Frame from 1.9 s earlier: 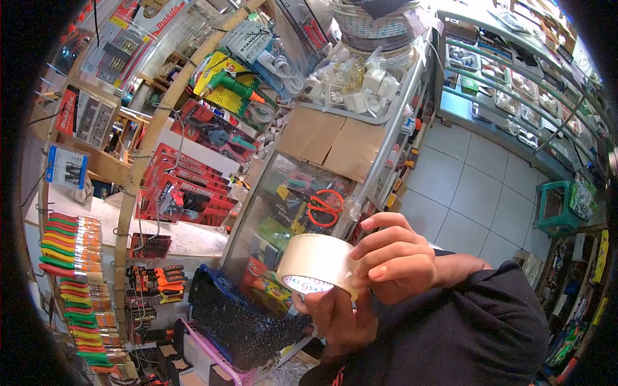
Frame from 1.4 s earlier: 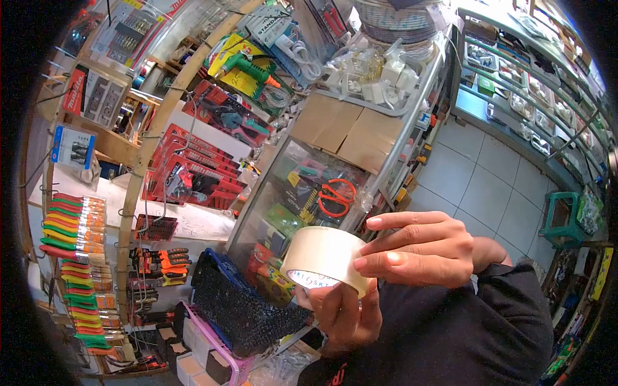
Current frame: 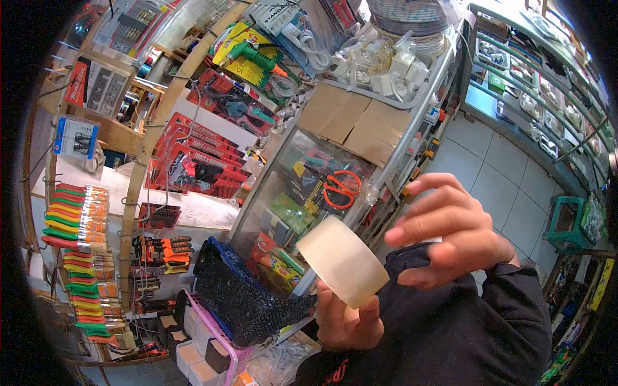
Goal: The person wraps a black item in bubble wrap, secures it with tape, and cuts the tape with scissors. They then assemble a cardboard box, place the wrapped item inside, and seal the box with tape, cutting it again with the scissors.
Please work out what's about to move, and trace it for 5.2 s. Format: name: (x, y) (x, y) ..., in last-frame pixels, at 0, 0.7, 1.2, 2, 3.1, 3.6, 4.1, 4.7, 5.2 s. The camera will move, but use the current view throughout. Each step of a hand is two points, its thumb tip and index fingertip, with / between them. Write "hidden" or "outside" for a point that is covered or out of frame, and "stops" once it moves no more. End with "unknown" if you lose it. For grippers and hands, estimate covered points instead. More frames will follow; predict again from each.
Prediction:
roll of clear tape: (343, 261) (344, 267) (347, 250) (325, 245) (302, 244) (303, 244) (301, 243) (295, 244) (296, 246)
orange-handled scissors: (336, 188) (336, 188) (336, 188) (336, 188) (336, 188) (336, 188) (336, 188) (279, 219) (214, 240)
left hand: (369, 294)/(359, 274) (376, 300)/(348, 280) (387, 292)/(341, 256) (347, 259)/(324, 249) (285, 242)/(281, 242) (281, 238)/(271, 234) (276, 240)/(277, 240) stops
right hand: (401, 274)/(414, 251) (385, 268)/(356, 228) (383, 244)/(355, 208) (328, 226)/(331, 216) (283, 237)/(278, 230) (283, 236)/(279, 224) (334, 197)/(335, 186) (330, 193)/(329, 175) (316, 203)/(309, 182)

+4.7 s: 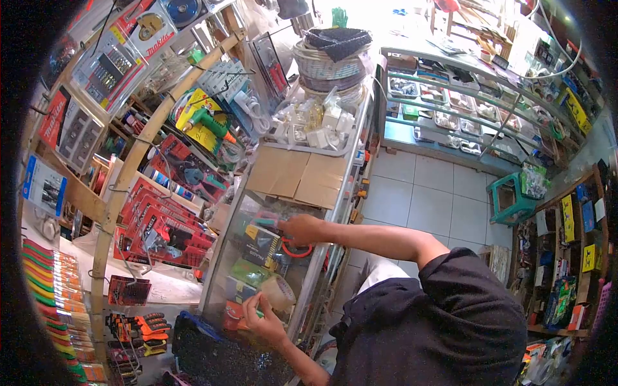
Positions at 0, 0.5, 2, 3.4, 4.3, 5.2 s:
roll of clear tape: (277, 292) (278, 295) (278, 297) (278, 299) (256, 314) (254, 315)
orange-handled scissors: (292, 243) (281, 247) (305, 258) (283, 276) (286, 250) (294, 243)
left hand: (262, 295)/(259, 295) (261, 297)/(255, 298) (263, 300)/(258, 301) (247, 300)/(247, 299) (272, 315)/(237, 305) (291, 260)/(282, 242)
right hand: (291, 243)/(286, 228) (285, 252)/(272, 236) (313, 284)/(289, 259) (290, 289)/(274, 277) (283, 261)/(277, 239) (299, 243)/(289, 224)

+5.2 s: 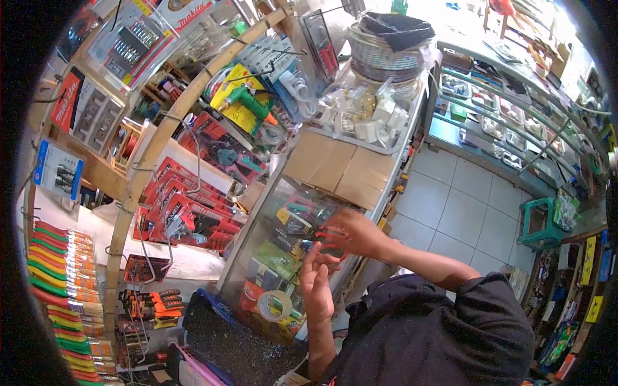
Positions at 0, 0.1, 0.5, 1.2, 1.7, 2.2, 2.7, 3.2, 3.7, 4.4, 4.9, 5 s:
brown cardboard box: (338, 169) (338, 169) (339, 168) (335, 181) (338, 253) (343, 284) (339, 311) (342, 342) (347, 345) (336, 349) (341, 348) (337, 352)
left hand: (323, 267)/(316, 244) (326, 256)/(317, 236) (329, 239)/(321, 225) (293, 241)/(249, 237) (287, 267)/(231, 250) (308, 303)/(250, 279) (300, 344)/(256, 312) (286, 339)/(262, 330) (298, 350)/(269, 341) (309, 378)/(269, 355) outside/(281, 358) outside/(273, 369)
right hand: (332, 243)/(325, 221) (356, 204)/(367, 183) (378, 181)/(390, 173) (382, 209)/(380, 196) (411, 250)/(402, 229) (403, 282)/(392, 259) (388, 285)/(370, 273) (366, 298)/(347, 297) (339, 327)/(321, 313) (327, 319)/(311, 315) (329, 312)/(324, 308) (326, 316)/(320, 311)

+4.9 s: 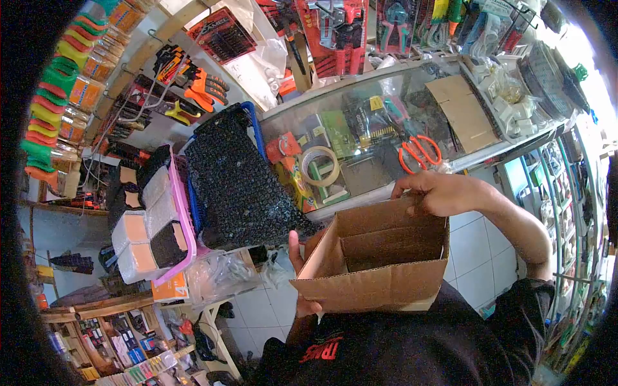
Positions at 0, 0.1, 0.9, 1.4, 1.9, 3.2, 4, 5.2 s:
brown cardboard box: (375, 257) (378, 258) (383, 261) (366, 266) (365, 261) (397, 259) (391, 271) (390, 261)
left hand: (305, 283)/(290, 226) (313, 308)/(286, 232) (298, 288)/(327, 254) (309, 302)/(292, 279) (314, 300)/(302, 270) (362, 298)/(301, 242) (359, 318)/(316, 277) (361, 300)/(337, 251)
right hand: (409, 209)/(398, 202) (407, 210)/(395, 202) (396, 204)/(383, 181) (408, 227)/(392, 181) (394, 237)/(389, 202) (435, 244)/(433, 220) (431, 265)/(416, 257) (435, 235)/(424, 227)

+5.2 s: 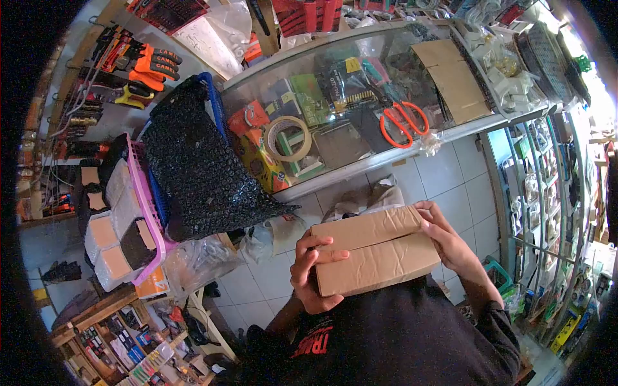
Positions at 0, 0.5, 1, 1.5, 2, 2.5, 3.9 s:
brown cardboard box: (375, 251) (384, 198) (352, 96) (353, 95) (357, 92) (362, 90) (356, 95)
left hand: (344, 297)/(312, 248) (354, 260)/(326, 224) (342, 136)/(324, 87) (397, 129)/(383, 79) (395, 132)/(392, 93) (399, 138)/(400, 90) (406, 130)/(391, 84)
right hand: (424, 219)/(411, 207) (438, 166)/(418, 136) (392, 81)/(385, 64) (394, 84)/(398, 60) (408, 84)/(399, 81) (408, 93)/(400, 75) (400, 85)/(409, 67)

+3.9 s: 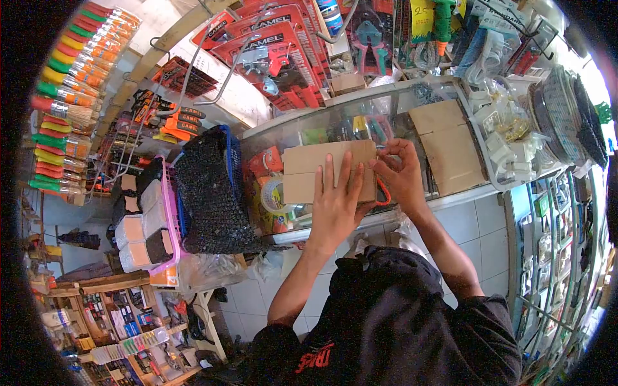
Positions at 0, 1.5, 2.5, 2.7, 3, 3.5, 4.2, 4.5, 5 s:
left hand: (373, 206)/(360, 165) (378, 193)/(366, 166) (376, 192)/(366, 168) (375, 190)/(365, 166) (379, 193)/(362, 161) (375, 203)/(363, 161) (377, 198)/(362, 159) stops
right hand: (373, 163)/(388, 143) (405, 142)/(386, 148) (376, 167)/(383, 158) (375, 168)/(373, 170) (379, 167)/(376, 172) (380, 169)/(377, 169) (375, 175)/(373, 160) (377, 171)/(376, 163) (387, 164)/(384, 155)

